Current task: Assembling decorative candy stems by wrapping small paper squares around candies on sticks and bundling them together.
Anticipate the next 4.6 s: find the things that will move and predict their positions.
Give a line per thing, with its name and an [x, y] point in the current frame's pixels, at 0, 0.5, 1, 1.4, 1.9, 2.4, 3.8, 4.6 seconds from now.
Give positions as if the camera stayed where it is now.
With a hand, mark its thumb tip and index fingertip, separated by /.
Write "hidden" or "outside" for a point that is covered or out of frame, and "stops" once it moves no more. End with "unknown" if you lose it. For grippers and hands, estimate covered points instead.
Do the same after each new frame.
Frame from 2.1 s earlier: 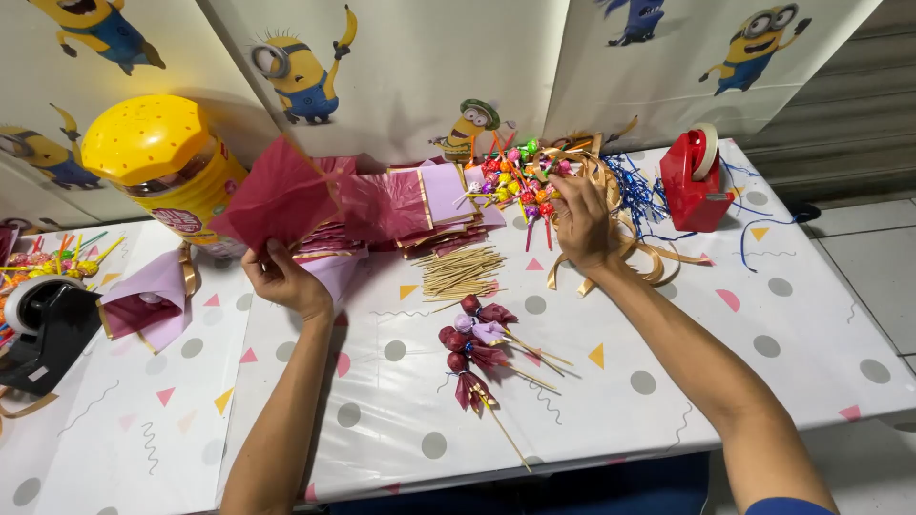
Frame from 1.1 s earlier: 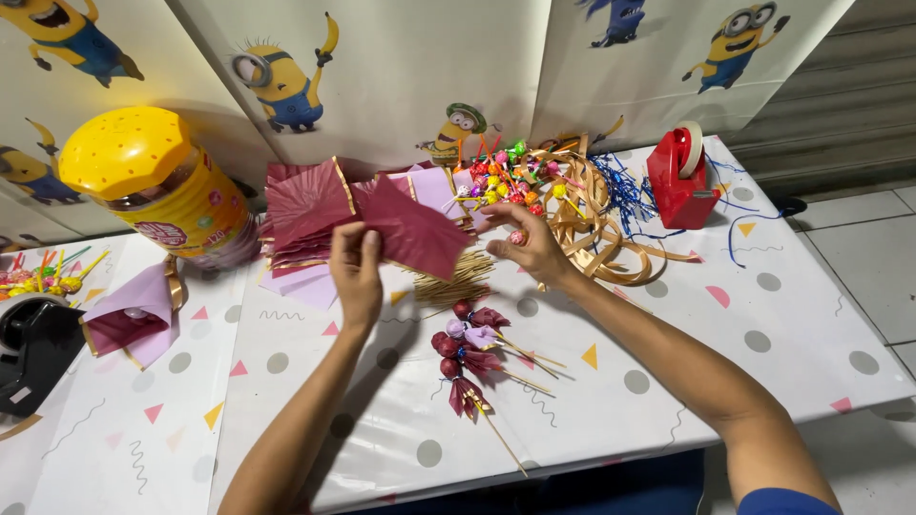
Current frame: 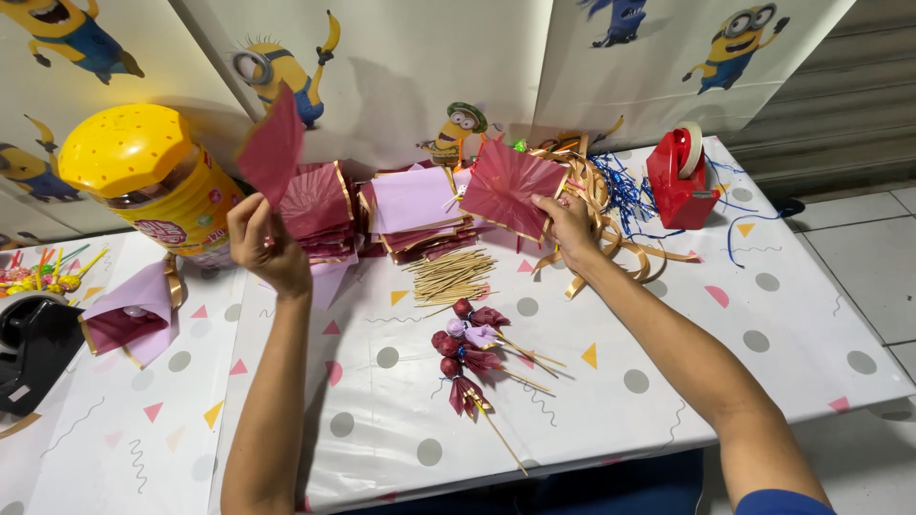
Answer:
maroon gold-edged paper square: [511, 189] [506, 190] [435, 241] [464, 247] [453, 237] [448, 240] [457, 280] [471, 286]
maroon gold-edged paper square: [272, 147] [304, 200] stops
red lollipop with yellow stick: hidden [556, 208] [519, 211] [493, 229] [456, 254] [454, 256] [455, 280] hidden
left hand: [273, 199]/[276, 194] [311, 239]/[326, 215] [416, 245]/[420, 241] [413, 260]/[452, 231] [428, 220]/[449, 214] [428, 230]/[446, 210] [486, 247]/[485, 281] [478, 307]/[500, 233]
right hand: [532, 196]/[541, 202] [521, 199]/[533, 209] [508, 216]/[519, 199] [472, 249]/[474, 247] [461, 262]/[460, 260] [467, 261]/[460, 259] [467, 285]/[470, 287] [466, 299]/[456, 280]

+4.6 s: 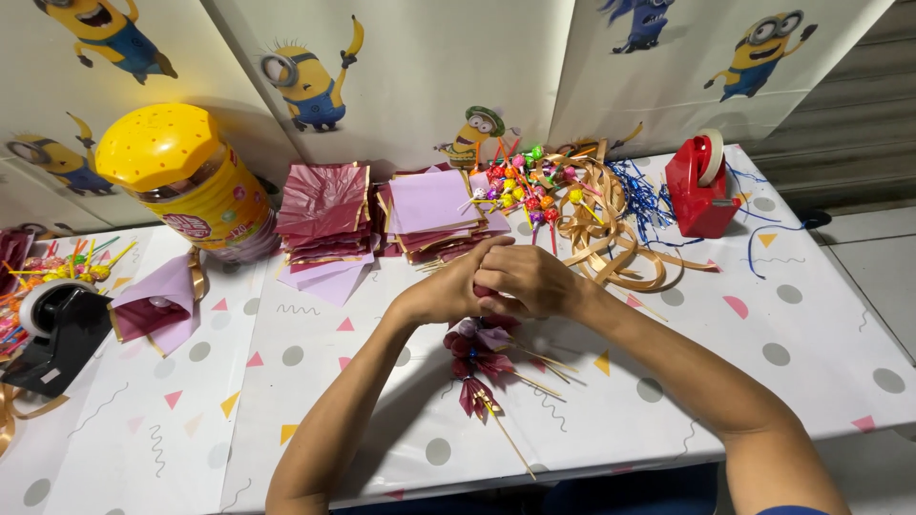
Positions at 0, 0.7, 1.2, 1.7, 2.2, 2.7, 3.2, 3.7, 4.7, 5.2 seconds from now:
maroon gold-edged paper square: [484, 288] [489, 234] [481, 251] [481, 244] [463, 232] [429, 226] [433, 227] [479, 242] stops
red lollipop with yellow stick: hidden hidden hidden hidden [466, 229] [429, 225] [432, 226] [481, 240] hidden hidden
blue twist tie: hidden hidden hidden hidden hidden [646, 185] [620, 151] [474, 248] hidden hidden
left hand: [491, 309]/[514, 236] [484, 241]/[478, 239] [476, 242]/[471, 265] [471, 250]/[474, 253] [458, 240]/[459, 240] [422, 232]/[426, 241] [424, 231]/[432, 239] [468, 246]/[474, 239] [459, 249]/[463, 249] [464, 250]/[472, 243]
right hand: [479, 301]/[469, 281] [489, 216]/[488, 221] [474, 261]/[482, 242] [483, 223]/[500, 256] [514, 194]/[521, 232] [650, 188]/[657, 186] [634, 151]/[627, 142] [473, 235]/[481, 222] [473, 219]/[462, 245] [469, 227]/[475, 249]

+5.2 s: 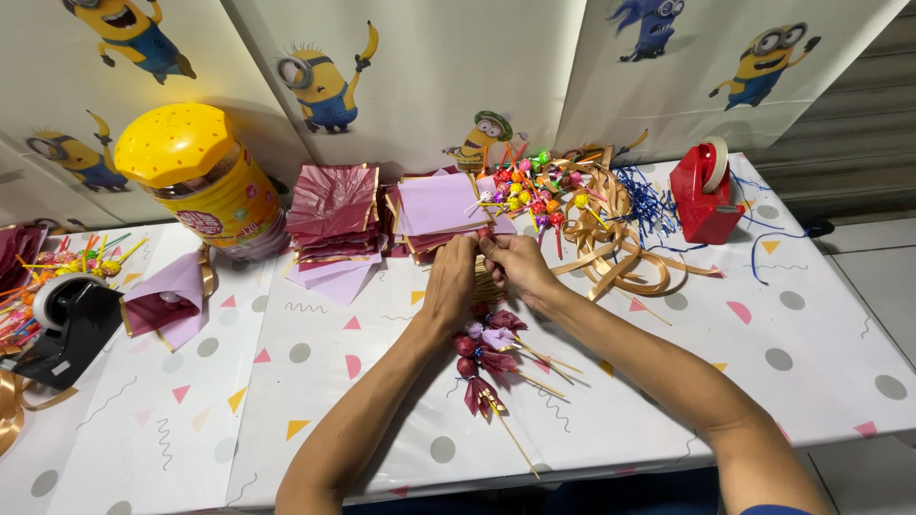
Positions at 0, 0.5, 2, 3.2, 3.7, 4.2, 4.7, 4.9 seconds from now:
maroon gold-edged paper square: [482, 246] [486, 230] [476, 229] stops
left hand: [472, 255]/[481, 249] [475, 244]/[476, 235] [464, 240]/[472, 226] [492, 257]/[480, 232] [477, 240]/[483, 241] [468, 239]/[482, 235] [478, 242]/[477, 228] [479, 242]/[480, 231]

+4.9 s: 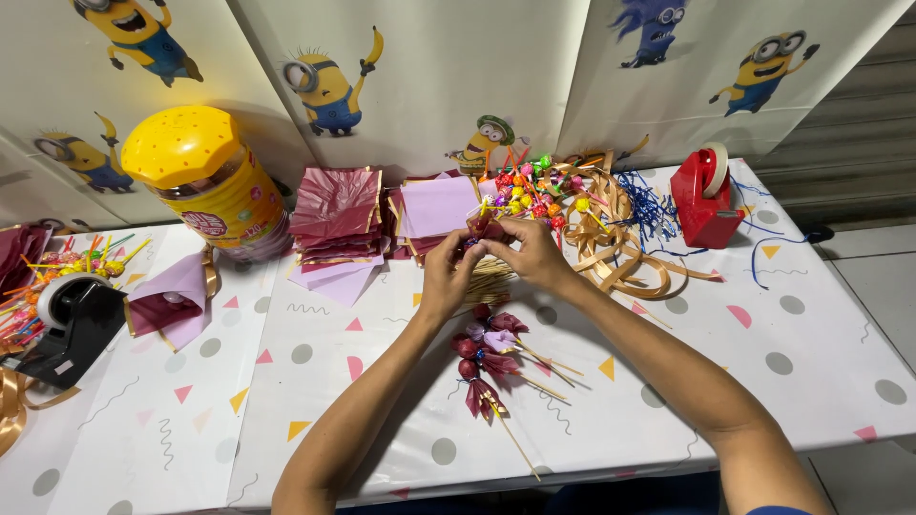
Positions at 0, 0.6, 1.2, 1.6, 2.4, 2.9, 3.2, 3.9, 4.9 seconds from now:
maroon gold-edged paper square: [481, 230] [460, 223] [468, 235] [481, 240] [485, 247] [492, 248] [483, 245] [481, 238] [496, 235]
red lollipop with yellow stick: [478, 229] [458, 225] [484, 242] [485, 243] [487, 246] [496, 246] [492, 242] [484, 235] [497, 232]
left hand: [482, 244]/[483, 233] [465, 231]/[463, 233] [479, 238]/[475, 224] [479, 245]/[479, 232] [484, 256]/[487, 247] [484, 258]/[490, 253] [472, 249]/[481, 247] [474, 246]/[472, 248] [502, 257]/[498, 259]
right hand: [474, 242]/[480, 247] [472, 247]/[477, 230] [484, 249]/[477, 234] [487, 252]/[481, 232] [484, 258]/[481, 232] [488, 261]/[501, 242] [486, 227]/[500, 259] [477, 237]/[477, 226] [496, 242]/[487, 222]

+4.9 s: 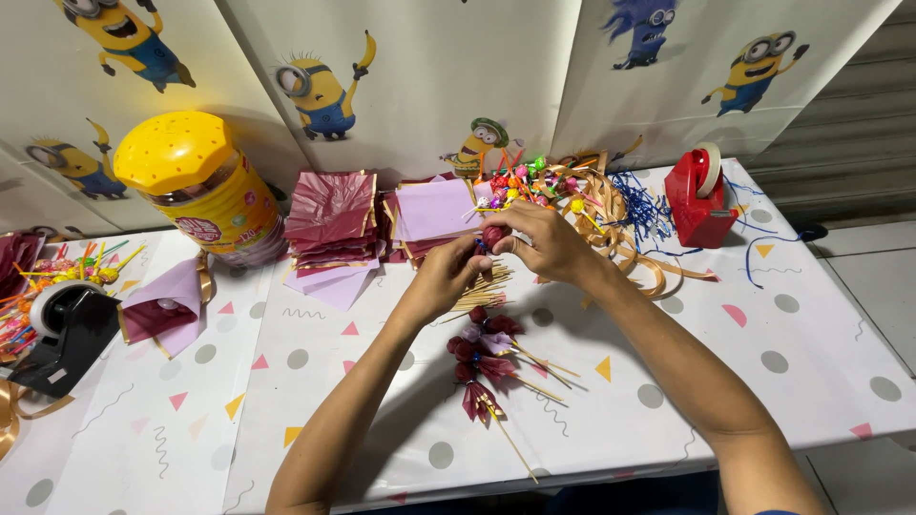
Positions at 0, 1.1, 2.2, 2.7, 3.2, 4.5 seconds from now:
maroon gold-edged paper square: [491, 237] [485, 236] [473, 242] [479, 241] [382, 205] [460, 268]
red lollipop with yellow stick: [492, 235] hidden hidden hidden [382, 201] [457, 264]
left hand: [497, 259]/[494, 261] [486, 247]/[486, 237] [483, 249]/[483, 244] [466, 250]/[475, 239] [386, 212]/[397, 225] [460, 272]/[468, 262]
right hand: [491, 245]/[481, 225] [486, 220]/[504, 242] [487, 245]/[474, 238] [485, 236]/[484, 232] [509, 256]/[504, 256] [515, 245]/[516, 242]

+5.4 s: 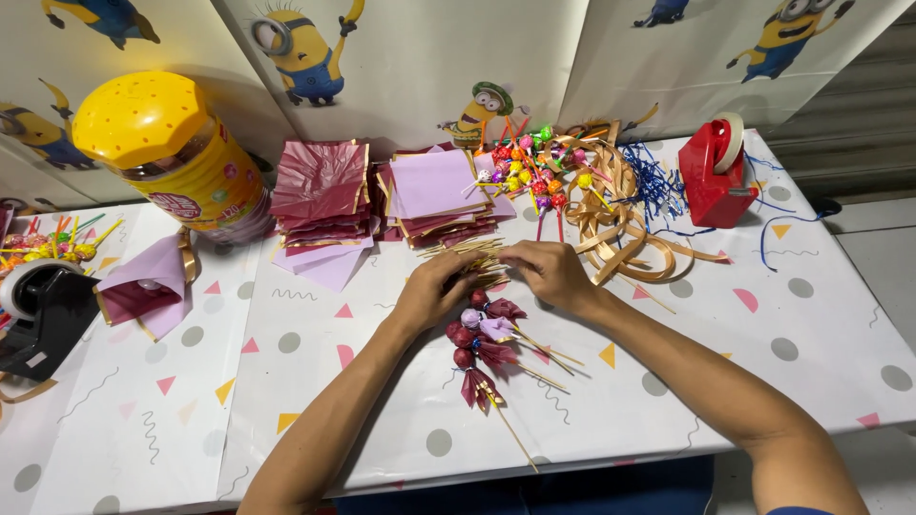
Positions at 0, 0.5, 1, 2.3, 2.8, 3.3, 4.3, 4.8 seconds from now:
maroon gold-edged paper square: [465, 276] [472, 279] [483, 273] [483, 281] [486, 289] [488, 291] [508, 282] [516, 296]
wooden skewer: [494, 263] [497, 267] [501, 269] [498, 277] hidden hidden [576, 317] [583, 337]
left hand: [476, 277]/[484, 253] [480, 281]/[487, 257] [474, 280]/[485, 261] [477, 282]/[488, 265] [481, 290]/[486, 284] [478, 292]/[483, 291] [438, 261]/[449, 248] [405, 241]/[419, 228]
right hand: [510, 261]/[498, 257] [503, 262]/[493, 261] [506, 264]/[494, 264] [498, 268]/[492, 268] [505, 277]/[495, 279] [503, 279]/[501, 292] [542, 311]/[545, 306] [554, 334]/[568, 324]

